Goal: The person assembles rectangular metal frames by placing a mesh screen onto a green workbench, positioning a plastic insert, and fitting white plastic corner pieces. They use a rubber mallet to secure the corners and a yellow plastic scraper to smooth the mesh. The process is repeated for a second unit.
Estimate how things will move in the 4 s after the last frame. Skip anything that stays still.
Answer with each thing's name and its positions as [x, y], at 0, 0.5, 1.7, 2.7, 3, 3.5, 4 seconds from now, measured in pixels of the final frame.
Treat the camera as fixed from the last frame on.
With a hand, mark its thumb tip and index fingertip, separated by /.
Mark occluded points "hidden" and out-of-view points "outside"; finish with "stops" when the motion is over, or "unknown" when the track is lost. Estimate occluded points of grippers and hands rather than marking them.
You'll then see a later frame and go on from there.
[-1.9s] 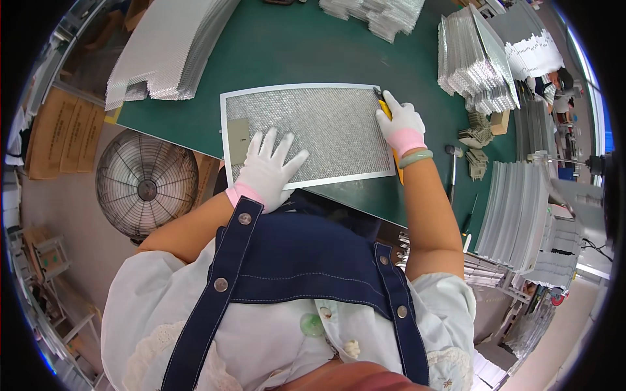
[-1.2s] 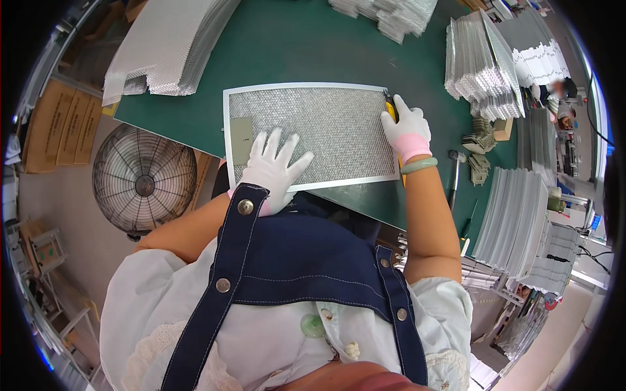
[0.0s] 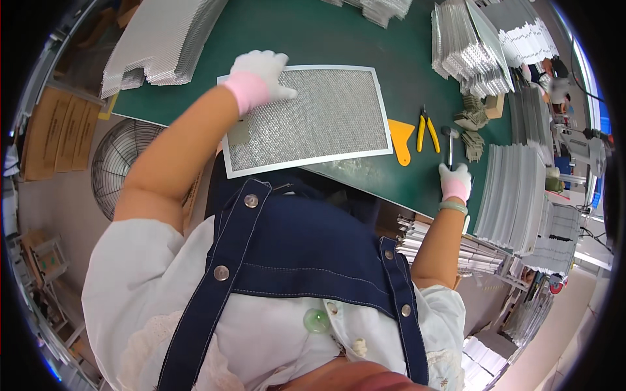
framed metal mesh filter: [308, 117] [359, 74] [315, 71] [321, 97] [323, 95] [361, 70] [356, 60]
small rubber mallet: [450, 156] [478, 147] [489, 98] [435, 132] [438, 134] [473, 88] [457, 44]
left hand: [292, 97]/[282, 66] [299, 46]/[308, 27] [262, 59]/[261, 45] [256, 99]/[249, 67] [271, 171]/[300, 136] [252, 150]/[285, 116] [254, 141]/[287, 104]
right hand: [446, 162]/[454, 164] [463, 161]/[472, 151] [476, 121]/[485, 94] [432, 161]/[440, 141] [434, 163]/[443, 143] [464, 122]/[474, 97] [471, 72]/[476, 47]

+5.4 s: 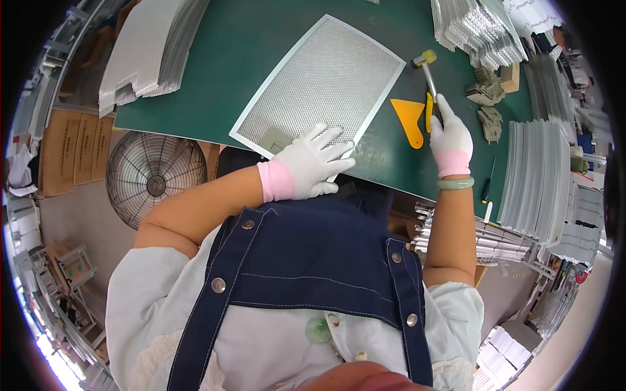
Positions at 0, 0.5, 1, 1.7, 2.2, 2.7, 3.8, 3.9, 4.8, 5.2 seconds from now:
framed metal mesh filter: [319, 95] [320, 92] [327, 98] [519, 147] [555, 189] [557, 184] stops
small rubber mallet: [432, 90] [432, 78] [461, 117] stops
notched metal mesh sheet: [139, 47] [139, 47] [139, 47] [139, 47] [139, 47] [166, 29] [170, 24] [223, 10] [315, 73] [314, 79]
left hand: [333, 187]/[349, 163] [332, 185]/[349, 163] [273, 100]/[253, 81] [402, 230]/[415, 192] [335, 144]/[342, 107] [130, 92]/[132, 77] [135, 87]/[133, 74] [176, 91]/[169, 76] unknown
right hand: [435, 118]/[439, 95] [434, 106]/[435, 84] [377, 157]/[378, 152] [534, 238]/[533, 225] [563, 254]/[564, 269] [392, 170]/[400, 155] [414, 126]/[422, 109] [418, 125]/[424, 109] [343, 148]/[345, 119] [463, 102]/[427, 75]

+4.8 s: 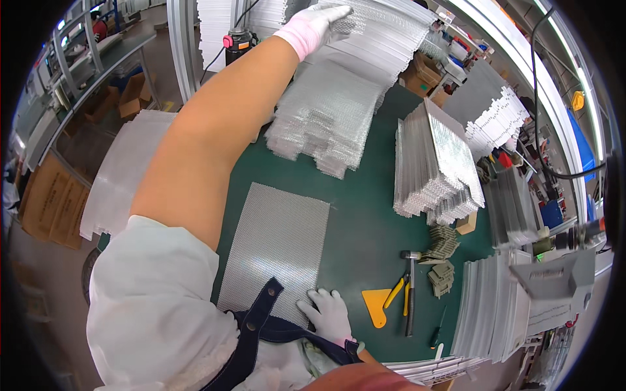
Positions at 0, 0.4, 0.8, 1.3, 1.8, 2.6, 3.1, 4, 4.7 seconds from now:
notched metal mesh sheet: [367, 34] [371, 177] [295, 273] [280, 263] [279, 257] [279, 256] [279, 256] hidden hidden
notched metal mesh sheet: [452, 152] [452, 152] [452, 152] [452, 152] [452, 152] [450, 151] [453, 149] [282, 263] [283, 261]
left hand: [345, 11]/[350, 14] [258, 161]/[277, 143] [241, 292]/[226, 270] [244, 281]/[227, 271] [242, 281]/[227, 261] [247, 301]/[242, 264] [251, 301]/[246, 258] [252, 282]/[224, 254] [255, 277]/[228, 261]
right hand: [297, 326]/[300, 302] [400, 304]/[372, 276] [320, 304]/[345, 285] [305, 286]/[331, 271] [303, 288]/[331, 275] [442, 156]/[454, 152] [482, 149]/[481, 116] [298, 304]/[328, 286] [297, 303]/[328, 288]

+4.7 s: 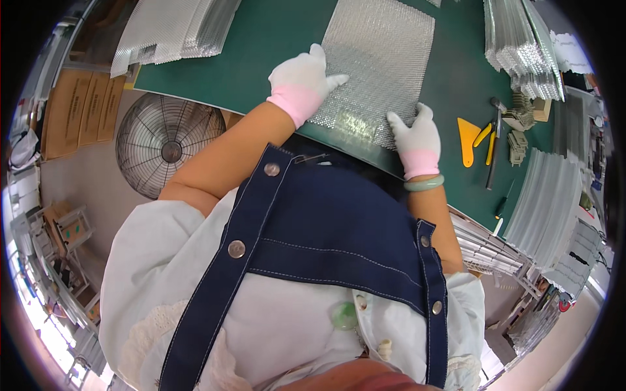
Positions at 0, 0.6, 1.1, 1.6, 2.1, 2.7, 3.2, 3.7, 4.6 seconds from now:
notched metal mesh sheet: [374, 70] [376, 61] [387, 68] [404, 89] [398, 89] [375, 100] [375, 108] [376, 104] [383, 101]
gray-green plastic latch insert: hidden hidden [531, 159] [517, 142] [508, 147] [358, 176] [354, 171] [356, 171] [365, 159]
left hand: [346, 79]/[311, 61] [335, 103]/[321, 77] [332, 151]/[328, 131] [342, 151]/[332, 149] [340, 151]/[333, 148] [331, 136]/[331, 148] [333, 140]/[335, 148] [338, 158]/[338, 159] [370, 133]/[392, 104]
right hand: [390, 116]/[421, 108] [390, 116]/[407, 115] [349, 161]/[377, 131] [522, 140]/[523, 151] [509, 143]/[514, 141] [371, 175]/[360, 168] [369, 172]/[359, 164] [391, 166]/[376, 160] [367, 153]/[348, 160]

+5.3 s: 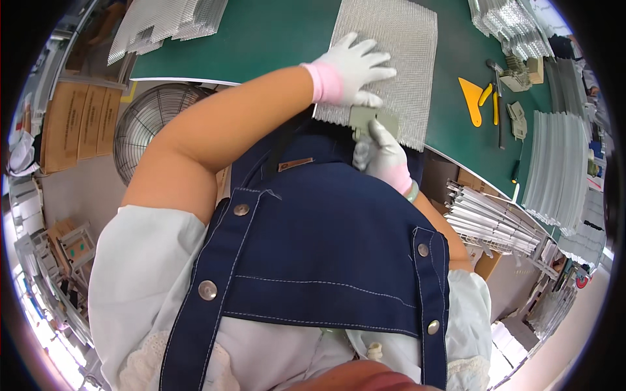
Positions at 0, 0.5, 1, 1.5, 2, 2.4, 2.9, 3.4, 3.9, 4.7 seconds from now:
notched metal mesh sheet: [381, 70] [385, 76] [396, 52] [391, 53] [391, 53] [391, 53] [391, 53] [389, 60] [372, 73] [370, 81]
gray-green plastic latch insert: [374, 121] [377, 131] [385, 109] [385, 109] [385, 109] [385, 109] [385, 109] [385, 109] [370, 129] [368, 135]
bendable aluminum frame strip: hidden hidden [487, 236] [486, 241] [426, 161] [368, 207] [364, 147] [360, 170] [354, 182] [352, 184]
left hand: [375, 99]/[394, 70] [378, 103]/[396, 80] [357, 116]/[401, 95] [423, 212]/[455, 180] [305, 35]/[347, 38] [343, 76]/[328, 63] [341, 94]/[309, 91] [329, 101]/[324, 110] [316, 125]/[322, 126] [309, 130]/[314, 128]
right hand: [375, 120]/[358, 130] [374, 128]/[360, 137] [455, 219]/[448, 225] [445, 220]/[432, 212] [496, 215]/[495, 206] [436, 183]/[456, 154] [423, 125]/[431, 125] [418, 146]/[430, 140] [419, 156]/[412, 153] [412, 158]/[406, 154]

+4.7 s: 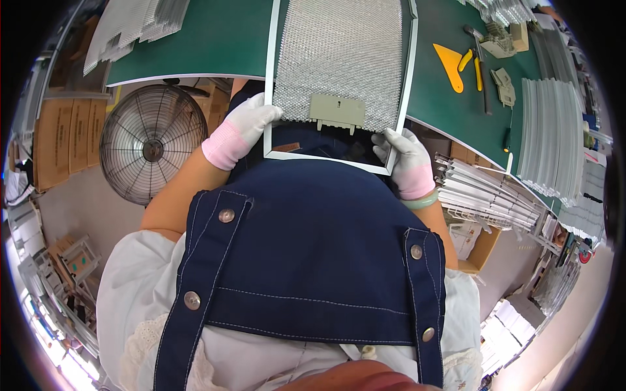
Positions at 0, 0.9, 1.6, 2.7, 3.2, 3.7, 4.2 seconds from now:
notched metal mesh sheet: [339, 57] [341, 51] [347, 67] [350, 62] [350, 64] [347, 70] [351, 64]
gray-green plastic latch insert: [337, 109] [336, 104] [339, 119] [337, 117] [335, 119] [332, 125] [335, 117]
bendable aluminum frame strip: [328, 161] [327, 149] [335, 138] [331, 135] [329, 136] [325, 141] [329, 130]
left hand: [277, 111]/[283, 109] [283, 89]/[290, 84] [291, 101]/[290, 94] [297, 96]/[303, 96] [302, 116]/[310, 98] [296, 113]/[307, 104] [294, 111]/[301, 104]
right hand: [389, 129]/[384, 126] [390, 112]/[385, 111] [390, 117]/[385, 110] [379, 120]/[373, 117] [370, 124]/[360, 126] [372, 138]/[360, 140] [370, 129]/[358, 130]

